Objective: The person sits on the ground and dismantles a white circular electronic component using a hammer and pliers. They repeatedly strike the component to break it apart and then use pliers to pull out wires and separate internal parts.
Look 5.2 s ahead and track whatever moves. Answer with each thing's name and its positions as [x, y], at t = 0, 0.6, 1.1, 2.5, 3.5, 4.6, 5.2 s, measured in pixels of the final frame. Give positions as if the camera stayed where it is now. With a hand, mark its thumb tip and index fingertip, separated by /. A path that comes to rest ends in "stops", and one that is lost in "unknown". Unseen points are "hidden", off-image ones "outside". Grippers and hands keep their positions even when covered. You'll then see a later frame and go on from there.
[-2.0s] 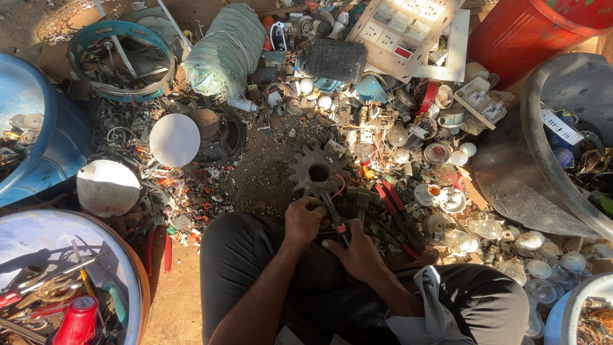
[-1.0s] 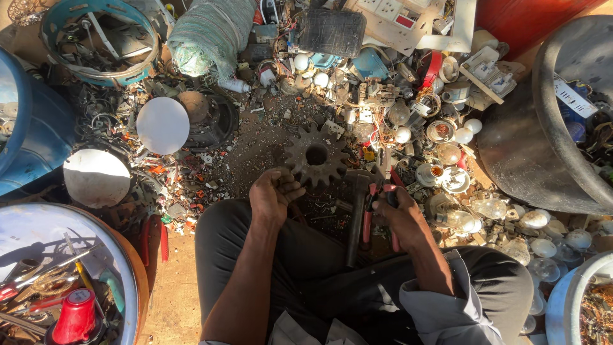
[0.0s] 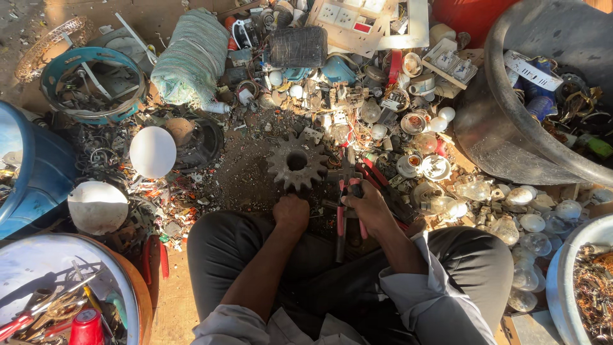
pliers with pink-red and black handles: [349, 189] [339, 203] [320, 220] [327, 205] [331, 202] [328, 202] [325, 205]
small metal component with wires: hidden [273, 190] [276, 192] [305, 209] [299, 204] [290, 207] [297, 206]
left hand: [299, 211]/[297, 209] [276, 181]/[275, 177] [277, 183]/[274, 180] [304, 184]/[299, 201] [296, 184]/[290, 198] [296, 186]/[284, 197] [299, 181]/[296, 194]
right hand: [343, 197]/[348, 192] [335, 218]/[329, 200] [320, 239]/[313, 220] [325, 222]/[328, 207] [329, 220]/[334, 201] [330, 219]/[331, 203] [315, 217]/[319, 217]

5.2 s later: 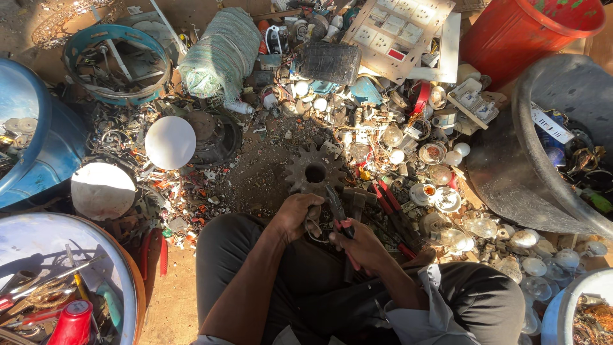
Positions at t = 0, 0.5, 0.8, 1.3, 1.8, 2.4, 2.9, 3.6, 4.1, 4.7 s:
pliers with pink-red and black handles: [342, 222] [342, 221] [338, 226] [338, 226] [336, 226] [337, 229] [336, 233] [346, 215] [346, 214] [351, 216]
small metal component with wires: [314, 219] [318, 220] [321, 219] [322, 218] [320, 219] [320, 221] [322, 221] [329, 199] [329, 205] [335, 206]
left hand: [319, 195]/[315, 208] [323, 197]/[318, 211] [324, 199]/[322, 211] [324, 200]/[318, 214] [325, 202]/[322, 213] [324, 203]/[317, 215] [326, 189]/[335, 202] [328, 198]/[329, 195] [330, 199]/[330, 207] [335, 202]/[337, 199]
right hand: [331, 234]/[334, 234] [333, 231]/[336, 233] [331, 234]/[327, 234] [331, 235]/[329, 229] [330, 237]/[325, 223] [326, 232]/[326, 244] [324, 230]/[326, 245] [338, 221]/[343, 227] [340, 218]/[345, 224] [342, 220]/[349, 224]

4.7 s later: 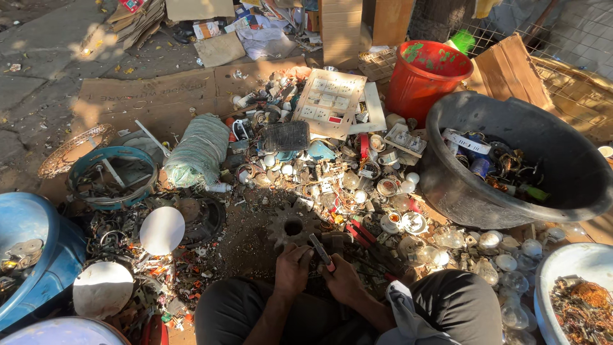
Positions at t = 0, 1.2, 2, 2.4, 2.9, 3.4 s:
small metal component with wires: [311, 256] [327, 259] [332, 264] [331, 261] [332, 257] [301, 263]
left hand: [310, 252]/[311, 249] [320, 258]/[319, 254] [328, 266]/[321, 273] [322, 260]/[323, 273] [327, 253]/[326, 270] [291, 247]/[297, 258]
right hand: [320, 267]/[329, 271] [330, 257]/[329, 245] [333, 259]/[332, 259] [332, 260]/[331, 259] [337, 252]/[337, 252] [340, 248]/[340, 246]

